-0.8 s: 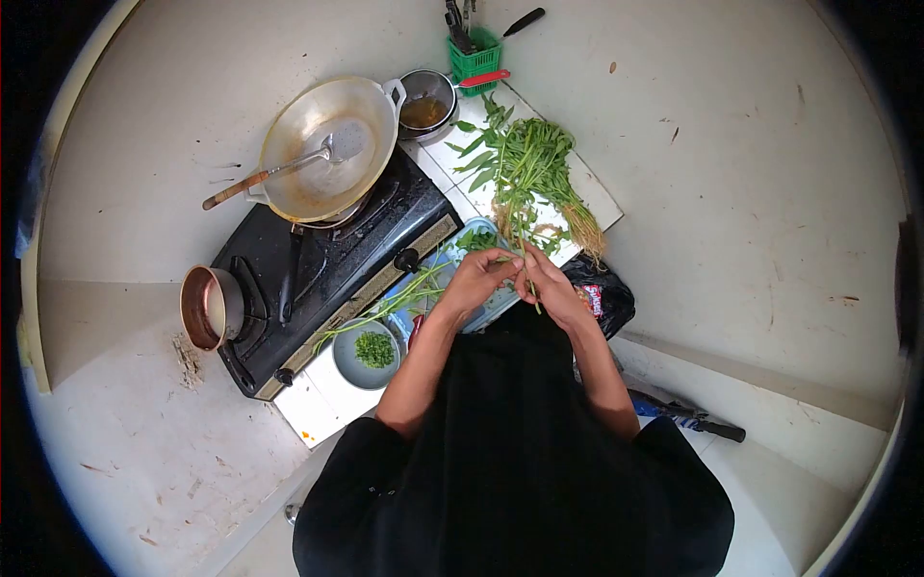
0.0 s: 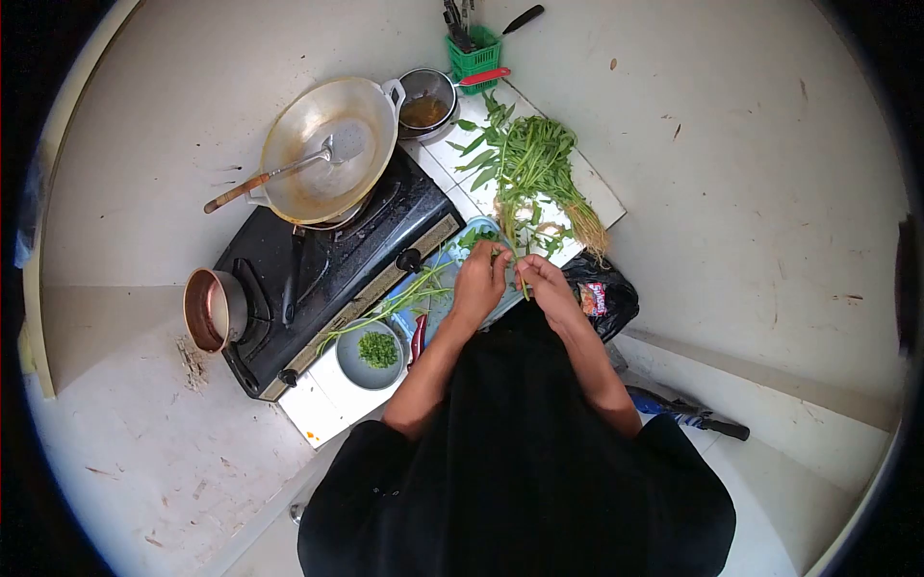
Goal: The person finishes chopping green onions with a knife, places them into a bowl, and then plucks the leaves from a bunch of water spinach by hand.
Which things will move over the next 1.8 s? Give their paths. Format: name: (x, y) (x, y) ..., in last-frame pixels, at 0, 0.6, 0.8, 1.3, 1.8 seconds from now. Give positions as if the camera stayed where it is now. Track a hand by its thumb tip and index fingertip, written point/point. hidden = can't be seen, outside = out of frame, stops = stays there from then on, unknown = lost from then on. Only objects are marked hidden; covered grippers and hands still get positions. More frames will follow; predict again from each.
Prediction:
left hand: (507, 251)/(502, 248) (483, 232)/(478, 225) (496, 227)/(507, 236) (514, 245)/(512, 256) (509, 254)/(500, 263)
right hand: (519, 260)/(513, 266) (519, 274)/(517, 277) (515, 283)/(513, 284) (516, 272)/(515, 269) (516, 265)/(515, 265)

